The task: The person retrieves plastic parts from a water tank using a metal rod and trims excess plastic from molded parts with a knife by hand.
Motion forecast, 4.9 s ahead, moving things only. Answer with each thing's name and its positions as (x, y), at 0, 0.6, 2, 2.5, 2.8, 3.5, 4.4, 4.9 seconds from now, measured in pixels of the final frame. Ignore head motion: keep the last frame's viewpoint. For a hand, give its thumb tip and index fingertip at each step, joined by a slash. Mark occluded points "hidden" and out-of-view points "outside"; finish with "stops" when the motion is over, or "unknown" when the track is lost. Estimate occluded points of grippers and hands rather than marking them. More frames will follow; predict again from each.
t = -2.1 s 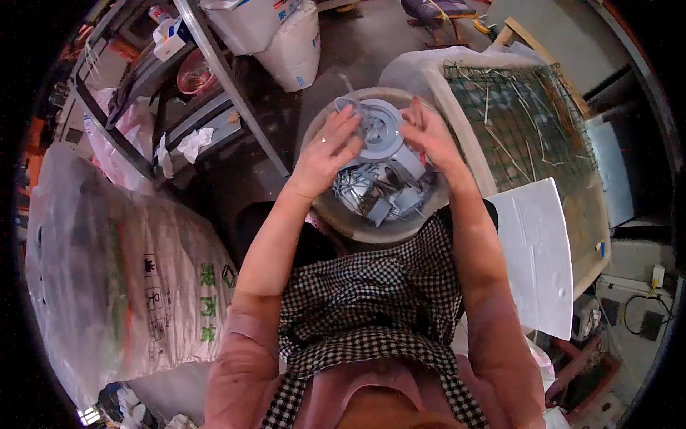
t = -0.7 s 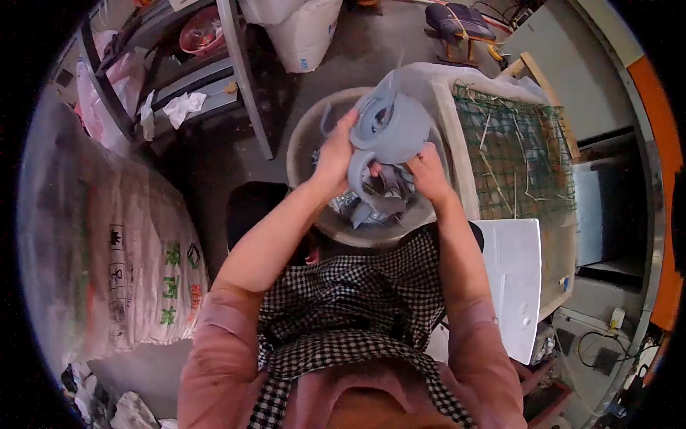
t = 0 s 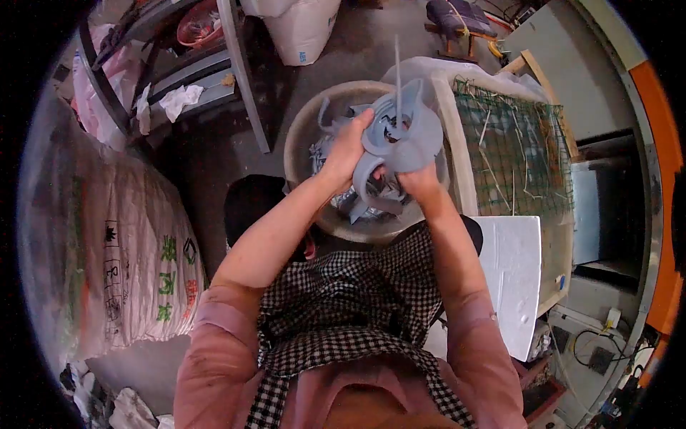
gray plastic jug top with handle: (399, 139) (403, 140) (266, 60) hidden hidden hidden hidden hidden
gray plastic jug top with handle: hidden hidden hidden hidden hidden (372, 154) (393, 130) (388, 127)
red-handled knife: hidden hidden (412, 143) (427, 140) (437, 138) (426, 118) (426, 158) (423, 152)
left hand: (368, 111)/(391, 131) (373, 121)/(385, 129) (282, 102)/(210, 67) unknown
right hand: (386, 158)/(386, 138) (394, 158)/(391, 141) (414, 144)/(417, 146) (422, 140)/(422, 137) (440, 136)/(440, 147) (413, 134)/(418, 128) (423, 109)/(410, 130) (429, 113)/(411, 132)

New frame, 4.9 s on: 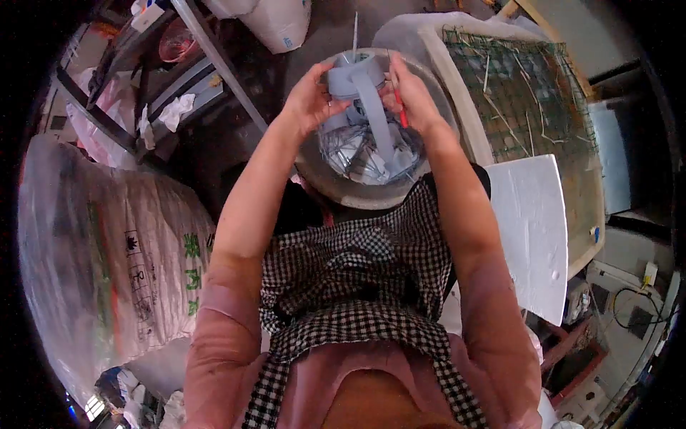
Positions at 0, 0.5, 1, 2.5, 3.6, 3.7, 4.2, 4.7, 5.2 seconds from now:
gray plastic jug top with handle: (356, 84) (359, 81) (358, 91) (369, 85) (371, 82) (369, 83) (117, 78) hidden hidden
red-handled knife: (399, 100) hidden hidden hidden hidden hidden hidden (335, 129) (552, 284)
white foam board: (530, 234) (530, 234) (530, 234) (530, 234) (530, 234) (530, 234) (530, 234) (530, 234) (544, 262)
left hand: (329, 63)/(343, 78) (317, 64)/(346, 61) (311, 67)/(343, 72) (332, 58)/(360, 61) (335, 66)/(353, 67) (335, 68)/(350, 70) (82, 112)/(106, 88) (139, 137)/(130, 86) (558, 260)/(571, 255)
right hand: (393, 59)/(381, 82) (383, 91)/(375, 81) (367, 103)/(366, 83) (367, 103)/(361, 84) (391, 101)/(401, 114) (395, 106)/(402, 117) (410, 91)/(419, 98) (332, 77)/(323, 60) (586, 283)/(592, 275)

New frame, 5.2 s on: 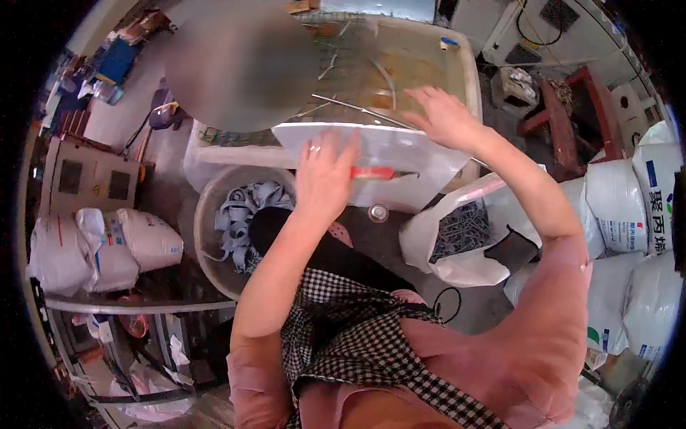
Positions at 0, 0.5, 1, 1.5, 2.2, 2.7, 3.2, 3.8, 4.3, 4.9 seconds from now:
gray plastic jug top with handle: hidden (423, 135) (423, 135) (423, 135) (423, 135) (405, 138) (365, 130) hidden hidden hidden
red-handled knife: (375, 173) (380, 206) (381, 196) (376, 180) (374, 179) (373, 182) (373, 183) (376, 186) (372, 193) (373, 185)
white foam board: (375, 159) (371, 183) (367, 177) (375, 169) (371, 170) (371, 173) (370, 173) (366, 175) (364, 177) (363, 171)
long metal rod: (397, 121) (433, 138) (449, 88) (571, 140) (545, 136) (544, 149) (492, 135) (406, 113) (438, 114) (406, 108)
left hand: (346, 161)/(348, 140) (363, 184)/(364, 170) (362, 183)/(361, 170) (363, 171)/(365, 159) (363, 168)/(360, 158) (362, 172)/(361, 164) (357, 175)/(358, 165) (359, 170)/(355, 165) (359, 174)/(354, 170) (362, 168)/(352, 166)
right hand: (410, 112)/(413, 94) (449, 144)/(454, 136) (483, 94)/(485, 89) (625, 148)/(636, 152) (583, 145)/(593, 152) (569, 152)/(581, 156) (513, 137)/(524, 143) (406, 114)/(423, 123) (465, 113)/(477, 122) (406, 106)/(420, 115)

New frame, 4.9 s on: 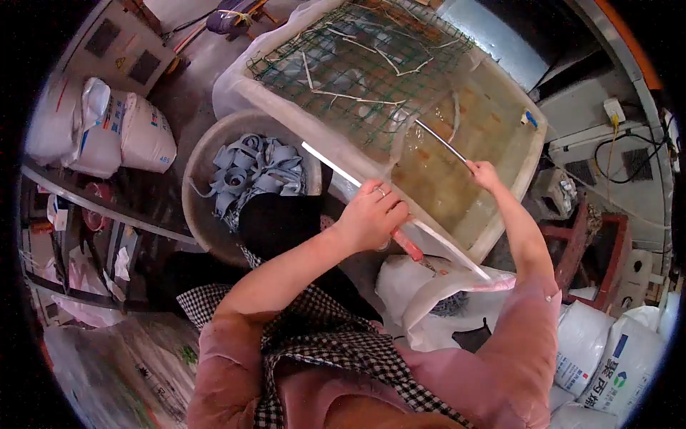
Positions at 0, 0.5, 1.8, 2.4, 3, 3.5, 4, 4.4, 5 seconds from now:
gray plastic jug top with handle: hidden hidden hidden hidden (167, 207) (159, 245) (172, 222) (156, 188) (152, 200)
red-handled knife: (407, 245) (428, 221) (202, 136) (206, 129) (194, 126) (158, 175) (158, 186) (170, 163) hidden
white foam board: (399, 211) (411, 208) (402, 190) stops
long metal rod: (459, 156) (527, 199) hidden (338, 129) (338, 129) hidden hidden hidden hidden
left hand: (406, 220)/(398, 213) (413, 207)/(414, 201) (224, 180)/(213, 162) (224, 200)/(221, 195) (146, 199)/(159, 194) (129, 237)/(154, 221) (141, 203)/(161, 193) (147, 207)/(155, 192) (128, 220)/(146, 204)
right hand: (466, 161)/(472, 176) (570, 244)/(574, 252) (188, 131)/(190, 131) (199, 135)/(199, 132) (181, 140)/(191, 141) (156, 196)/(160, 201) (164, 220)/(167, 197) (157, 180)/(163, 168) (167, 182)/(172, 181)

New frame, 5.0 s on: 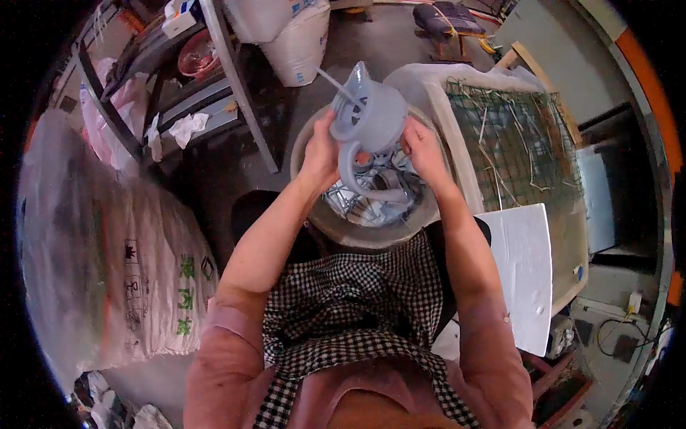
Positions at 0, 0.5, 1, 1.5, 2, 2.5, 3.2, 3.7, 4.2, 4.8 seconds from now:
gray plastic jug top with handle: (370, 120) (385, 132) (387, 134) (389, 131) (398, 133) (397, 132) (401, 135) (396, 130) (385, 145) hidden
left hand: (330, 109)/(358, 116) (347, 113)/(373, 116) (349, 113)/(370, 119) (355, 113)/(374, 122) (361, 113)/(382, 123) (360, 114)/(376, 121) (366, 115)/(378, 120) (370, 112)/(382, 116) (367, 142)/(351, 121) unknown
right hand: (403, 124)/(396, 125) (388, 144)/(386, 130) (377, 154)/(372, 135) (382, 154)/(381, 134) (393, 151)/(390, 134) (393, 155)/(388, 140) (400, 164)/(395, 148) (408, 158)/(407, 159) (419, 154)/(431, 159) (424, 147)/(421, 142)

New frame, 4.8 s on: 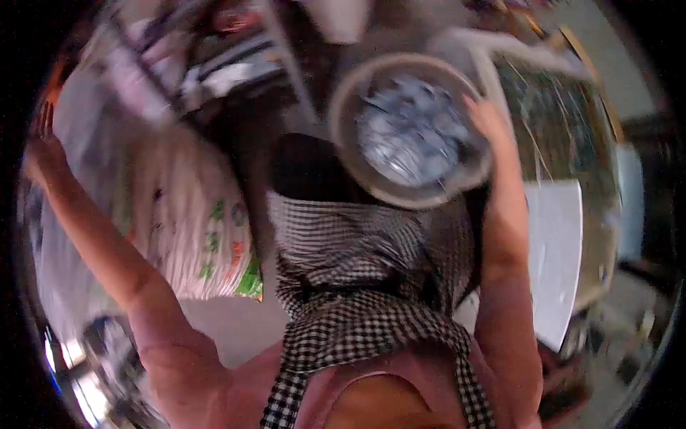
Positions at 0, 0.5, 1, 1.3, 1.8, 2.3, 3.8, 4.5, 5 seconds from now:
gray plastic jug top with handle: hidden hidden (414, 113) (388, 96) (426, 105) (431, 75) (441, 80) (435, 78) (444, 80)
red-handled knife: hidden (484, 95) (502, 83) (495, 73) (448, 77) (462, 106) (440, 74) (433, 80) hidden
left hand: (73, 88)/(71, 80) (435, 146)/(427, 131) (409, 95)/(416, 99) (399, 69)/(406, 76) (433, 64)/(434, 77) (422, 67)/(421, 70) (412, 58)/(428, 54) (418, 77)/(412, 60) (417, 64)/(428, 63)
right hand: (470, 106)/(467, 102) (484, 96)/(492, 108) (499, 86)/(506, 98) (484, 76)/(490, 86) (437, 96)/(442, 87) (456, 67)/(447, 92) (442, 85)/(440, 69) (434, 100)/(428, 83) (454, 101)/(451, 94)

